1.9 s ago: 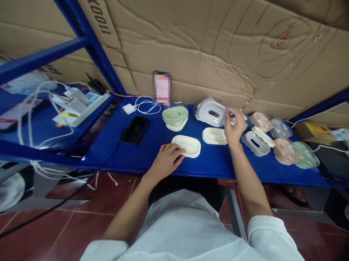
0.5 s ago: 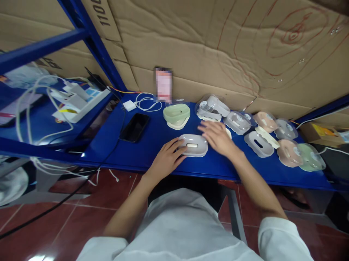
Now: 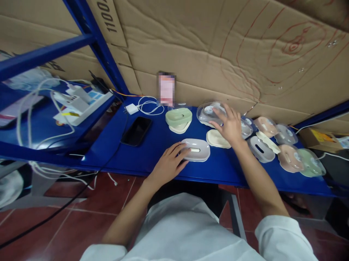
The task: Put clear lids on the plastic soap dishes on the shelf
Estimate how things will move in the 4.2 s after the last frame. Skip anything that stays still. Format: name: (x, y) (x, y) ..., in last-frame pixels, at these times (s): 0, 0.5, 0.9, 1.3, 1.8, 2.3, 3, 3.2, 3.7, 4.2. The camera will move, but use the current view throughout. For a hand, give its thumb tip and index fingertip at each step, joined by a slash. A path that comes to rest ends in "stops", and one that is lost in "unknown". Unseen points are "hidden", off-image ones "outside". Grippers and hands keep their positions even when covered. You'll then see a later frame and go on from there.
gray slotted soap dish tray: (195, 150) (194, 152) (193, 152) (170, 146) stops
clear lid with sticker: (212, 113) (194, 148) (193, 149) (170, 142) stops
cream soap dish base: (218, 138) (218, 138) (218, 138) (211, 143) (201, 151) (201, 163) hidden hidden hidden hidden
gray slotted soap dish tray: (221, 112) (221, 112) (221, 112) (221, 112) (221, 112) (202, 152) (200, 154) stops
clear lid with sticker: hidden hidden hidden hidden hidden (215, 115) (211, 118) (210, 121) (207, 148) (200, 153)
left hand: (186, 161)/(192, 151) (186, 161)/(187, 145) (184, 160)/(182, 148) (166, 156)/(162, 143) (195, 164)/(201, 160) (191, 165)/(197, 158) (191, 166)/(195, 161) (191, 165)/(195, 161) (191, 165)/(193, 152) (191, 165)/(192, 152)
right hand: (209, 123)/(212, 110) (197, 160)/(198, 144) (198, 161)/(201, 143) (210, 159)/(208, 149) (224, 117)/(224, 114) (209, 169)/(203, 162) (216, 125)/(217, 119) (213, 129)/(216, 121) (216, 163)/(217, 155) (205, 166)/(201, 153)

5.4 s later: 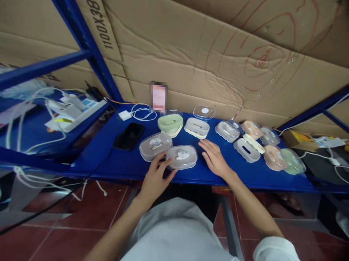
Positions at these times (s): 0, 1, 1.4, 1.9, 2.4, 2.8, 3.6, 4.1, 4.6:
gray slotted soap dish tray: (181, 158) (164, 155) (164, 155) (164, 155) (164, 155) (164, 155) (188, 139) (200, 123) (200, 123)
clear lid with sticker: (182, 155) (165, 152) (165, 152) (165, 152) (165, 152) (165, 152) (189, 136) (201, 121) (201, 121)
gray soap dish with cream base: (197, 128) (201, 161) (197, 161) (197, 162) (197, 162) (197, 163) (215, 162) (201, 140) (201, 140)
clear lid with sticker: (204, 112) (204, 112) (203, 112) (203, 117) (211, 145) (198, 160) (215, 159) (202, 137) (202, 137)
gray slotted soap dish tray: (246, 150) (246, 150) (246, 150) (246, 150) (246, 150) (246, 150) (246, 150) (249, 150) (206, 166)
left hand: (175, 168)/(172, 160) (192, 173)/(199, 169) (189, 176)/(196, 172) (189, 176)/(197, 172) (190, 176)/(196, 173) (189, 173)/(193, 164) (190, 154)/(197, 148) (179, 159)/(187, 150) (195, 180)/(203, 172)
right hand: (203, 155)/(197, 143) (209, 131)/(208, 120) (207, 122)/(204, 116) (209, 121)/(206, 117) (215, 156)/(214, 144) (204, 175)/(197, 164) (214, 175)/(215, 161) (219, 147)/(221, 135) (223, 173)/(219, 164)

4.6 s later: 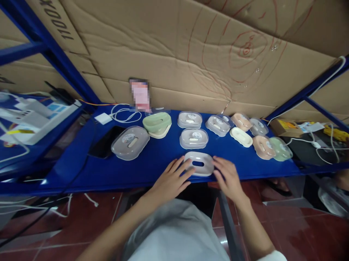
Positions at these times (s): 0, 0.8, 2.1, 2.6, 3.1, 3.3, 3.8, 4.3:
gray soap dish with cream base: (194, 139) (194, 139) (194, 139) (194, 139) (194, 139) (194, 139) (189, 138) (205, 130)
clear lid with sticker: (194, 136) (194, 136) (194, 136) (194, 136) (194, 136) (194, 136) (189, 135) (205, 128)
gray slotted soap dish tray: (198, 164) (178, 158) (182, 160) (182, 161) (181, 163) (181, 162) (180, 162) (186, 140)
cream soap dish base: (241, 137) (186, 169) (181, 171) (181, 174) hidden hidden hidden hidden
clear lid with sticker: hidden (226, 120) (228, 128) (201, 157) (180, 161) (180, 160) (179, 160) (186, 137)
left hand: (188, 180)/(195, 170) (170, 173)/(173, 168) (176, 173)/(178, 169) (174, 173)/(176, 161) (173, 174)/(174, 160) (173, 174)/(175, 160) (171, 173)/(172, 160) (179, 148)/(180, 137)
right hand: (216, 170)/(211, 161) (200, 171)/(196, 163) (225, 132)/(229, 125) (209, 169)/(207, 157) (187, 173)/(182, 163) (186, 174)/(182, 162) (189, 152)/(183, 139) (201, 134)/(202, 123)

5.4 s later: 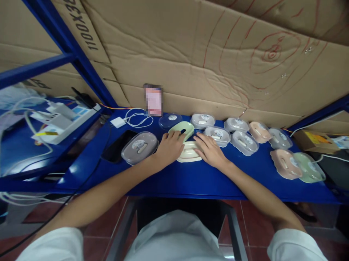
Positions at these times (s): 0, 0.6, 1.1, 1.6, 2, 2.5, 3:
green slotted soap dish tray: (182, 130) (189, 146) (191, 146) (191, 149) (191, 146) (191, 142) (191, 143)
cream soap dish base: (189, 152) (187, 160) hidden hidden hidden hidden hidden
clear lid with sticker: (171, 120) (171, 120) (171, 120) (174, 128) (181, 130) (192, 139) (191, 140)
left hand: (183, 143)/(186, 136) (188, 166)/(189, 154) (188, 152)/(189, 148) (179, 137)/(180, 129) (181, 139)/(182, 132) (191, 152)/(193, 144) (188, 153)/(194, 147)
right hand: (196, 150)/(192, 138) (193, 162)/(188, 153) (195, 158)/(189, 153) (196, 160)/(192, 154) (196, 160)/(195, 146) (198, 156)/(196, 138) (197, 155)/(195, 139)

